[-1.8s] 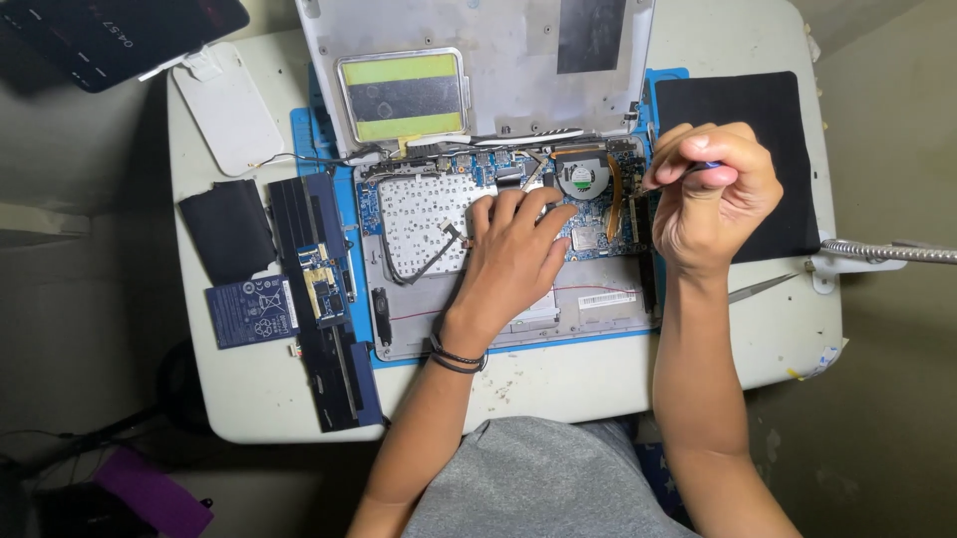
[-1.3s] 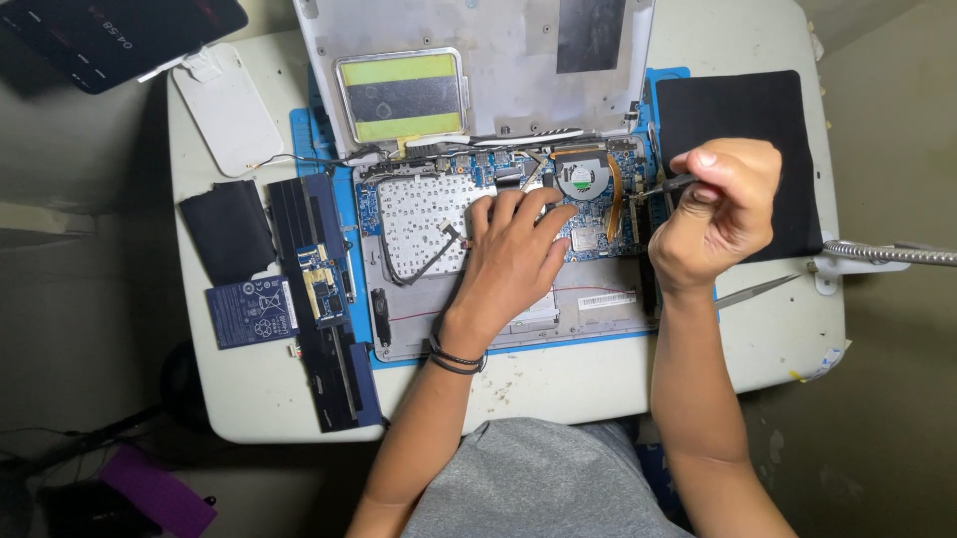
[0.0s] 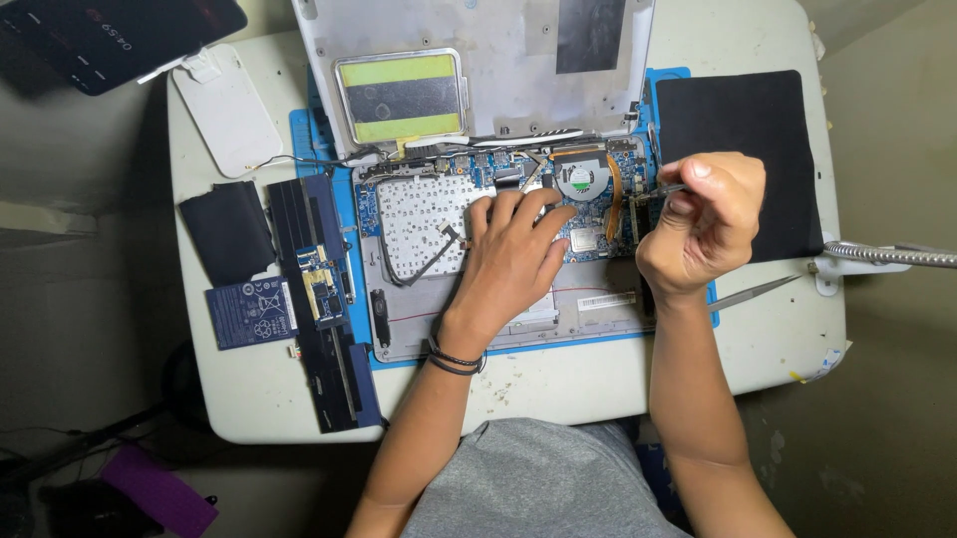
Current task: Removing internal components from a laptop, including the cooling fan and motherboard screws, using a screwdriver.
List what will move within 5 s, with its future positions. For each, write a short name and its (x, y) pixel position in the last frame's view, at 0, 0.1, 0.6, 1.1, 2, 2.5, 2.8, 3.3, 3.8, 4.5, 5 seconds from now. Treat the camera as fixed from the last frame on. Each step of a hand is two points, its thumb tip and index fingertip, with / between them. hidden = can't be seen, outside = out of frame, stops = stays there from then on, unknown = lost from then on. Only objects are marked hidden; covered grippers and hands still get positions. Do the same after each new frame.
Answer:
black screwdriver with blue cap: (662, 190) (670, 188) (658, 187) (663, 187) (687, 194) (659, 191) (611, 181) (544, 254) (551, 261) (558, 278) (558, 278)
left hand: (564, 239)/(570, 215) (564, 239)/(572, 215) (565, 237)/(573, 215) (564, 238)/(572, 216) (558, 229)/(567, 211) (562, 215)/(567, 194) (516, 197)/(525, 181) (487, 226)/(491, 227) (494, 238)/(508, 224) (536, 224)/(548, 192) (520, 203)/(524, 196)
right hand: (686, 191)/(683, 171) (693, 193)/(683, 169) (658, 185)/(680, 170) (674, 184)/(695, 161) (740, 201)/(770, 181) (713, 179)/(744, 172) (665, 156)/(674, 147) (596, 202)/(613, 164) (584, 201)/(618, 160) (620, 170)/(622, 156) (621, 160)/(624, 148)

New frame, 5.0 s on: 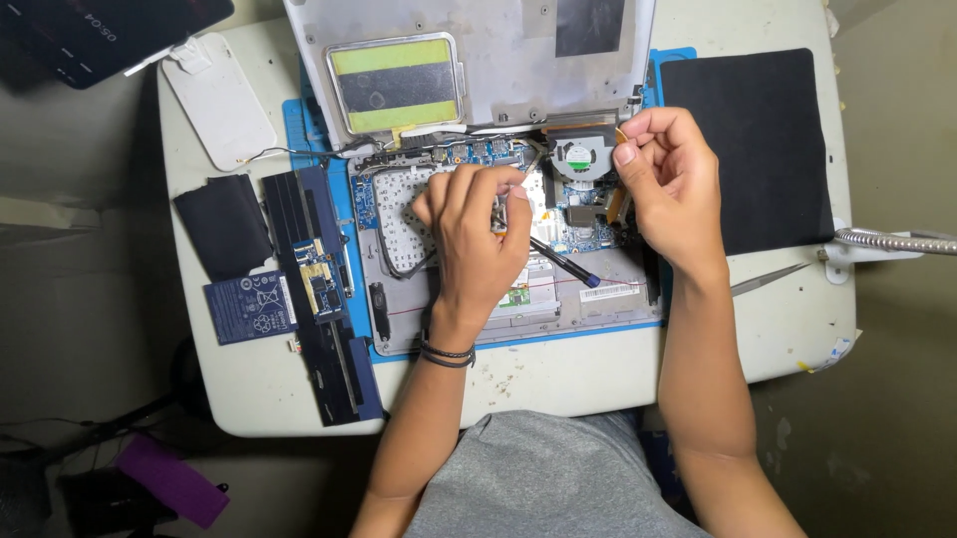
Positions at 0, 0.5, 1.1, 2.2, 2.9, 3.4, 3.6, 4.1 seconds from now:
cooling fan with copper heat pipe: (582, 157) (517, 185) (481, 174) (397, 232) (288, 309) (310, 299) stops
left hand: (518, 192)/(522, 185) (468, 182)/(495, 208) (443, 188)/(457, 209) (496, 178)/(519, 179) (545, 207)/(538, 211) (545, 207)/(539, 210) (547, 213)/(540, 210) (524, 232)/(516, 208)
right hand: (623, 145)/(626, 134) (533, 215)/(532, 221) (526, 220)/(539, 222) (447, 235)/(455, 235) (317, 311)/(333, 302) (344, 289)/(362, 286) (347, 289)/(363, 283) (483, 221)/(490, 221)

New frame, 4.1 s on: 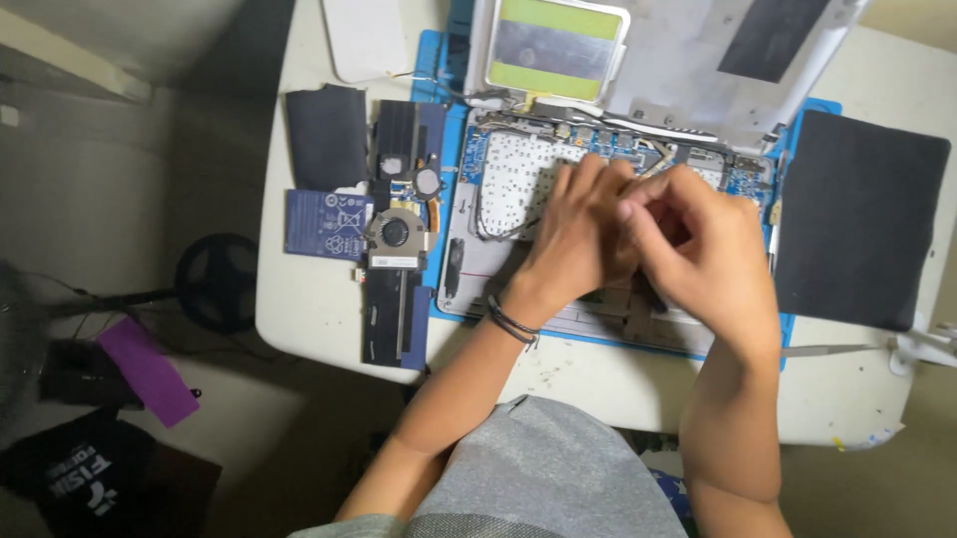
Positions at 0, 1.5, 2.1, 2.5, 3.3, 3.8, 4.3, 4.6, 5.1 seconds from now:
black screwdriver with blue cap: hidden (631, 230) (634, 238) (636, 243) (668, 297) stops
left hand: (634, 230)/(637, 204) (584, 203)/(610, 187) (587, 211)/(605, 205) (565, 168)/(602, 144) (631, 230)/(637, 219) (637, 229)/(640, 219) (630, 230)/(640, 221) (633, 243)/(640, 221) (631, 251)/(640, 222)
right hand: (622, 206)/(629, 208) (650, 232)/(654, 231) (630, 242)/(642, 243) (643, 252)/(661, 259) (694, 264)/(699, 270) (693, 223)/(689, 216) (681, 228)/(673, 231) (685, 222)/(679, 226) (670, 223)/(673, 224)

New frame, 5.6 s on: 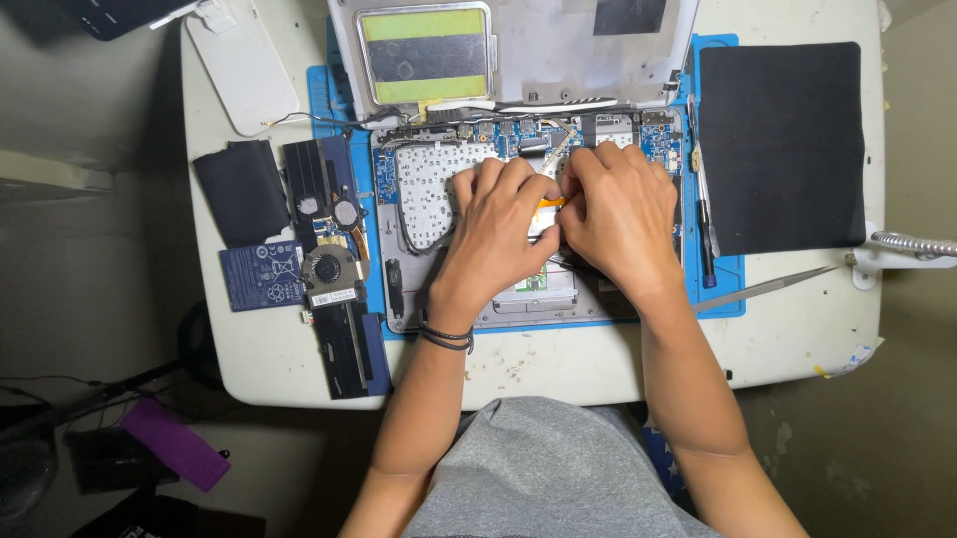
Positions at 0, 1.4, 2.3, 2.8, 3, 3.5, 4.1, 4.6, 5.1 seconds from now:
right hand: (579, 203)/(575, 200) (584, 202)/(578, 195) (585, 202)/(589, 196) (587, 218)/(588, 212) (593, 218)/(595, 210) (582, 219)/(584, 217) (580, 216)/(578, 213) (580, 218)/(572, 213) (595, 211)/(585, 210)

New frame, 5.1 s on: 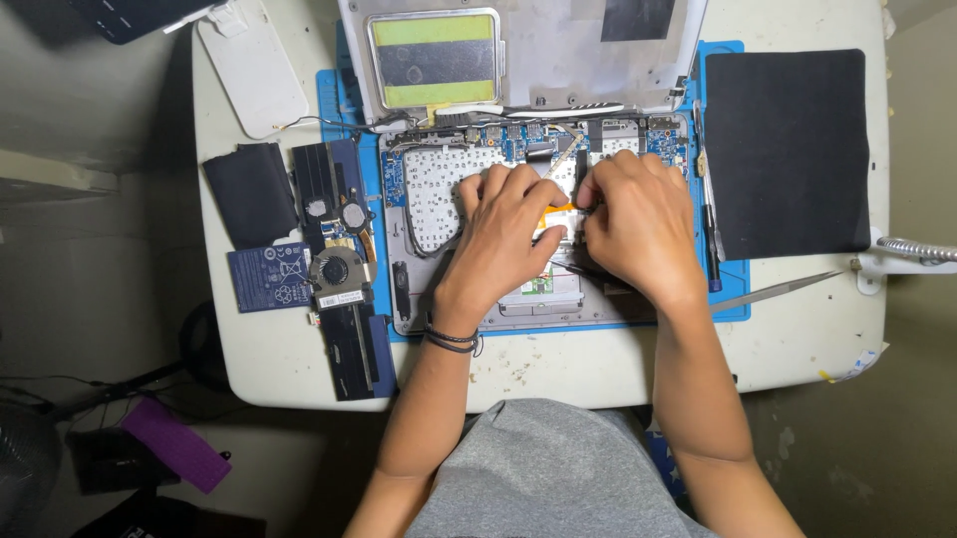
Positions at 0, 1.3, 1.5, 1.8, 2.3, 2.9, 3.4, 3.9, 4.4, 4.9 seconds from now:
orange ribbon cable: (555, 209) (536, 167) (519, 151) (485, 158) (503, 175) (320, 272) (312, 292) (298, 286) (352, 259) (352, 259)
white ribbon cable with blue tip: (562, 221) (549, 227) (546, 218) (575, 160) (559, 152) (365, 225) (329, 256) (332, 275) (348, 275) (348, 275)
left hand: (557, 234)/(558, 208) (527, 181)/(531, 170) (521, 170)/(517, 158) (495, 155)/(487, 146) (515, 173)/(508, 168) (536, 196)/(524, 173) (553, 199)/(541, 179) (545, 200)/(534, 185) (540, 191)/(538, 188) (578, 186)/(571, 174)
right hand: (601, 214)/(591, 213) (570, 234)/(576, 220) (563, 224)/(569, 220) (585, 199)/(589, 188) (549, 187)/(558, 180) (393, 258)/(386, 237) (368, 273)/(364, 262) (364, 274)/(370, 264) (612, 161)/(608, 157) (587, 179)/(586, 170)

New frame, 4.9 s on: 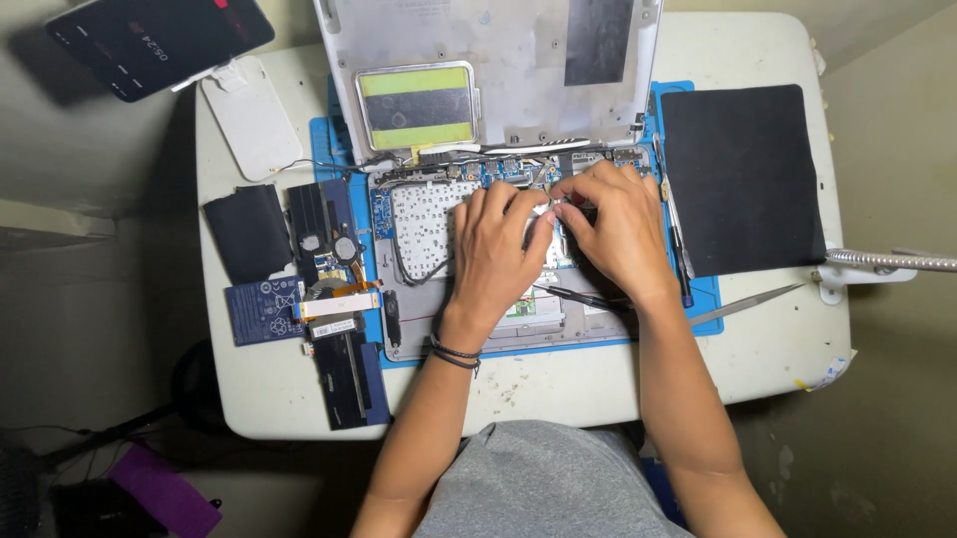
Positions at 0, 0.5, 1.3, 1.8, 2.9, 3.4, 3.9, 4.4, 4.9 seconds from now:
left hand: (547, 214)/(541, 204) (545, 212)/(537, 212) (556, 200)/(540, 209) (556, 202)/(540, 213) (546, 203)/(548, 178) (558, 207)/(544, 196) (541, 210)/(538, 200) (542, 209)/(539, 199) (505, 204)/(500, 193)
right hand: (557, 208)/(556, 200) (568, 207)/(568, 203) (567, 205)/(565, 202) (569, 204)/(566, 202) (583, 202)/(577, 202) (581, 205)/(575, 206) (580, 204)/(574, 205) (579, 203)/(573, 203) (554, 211)/(571, 199)

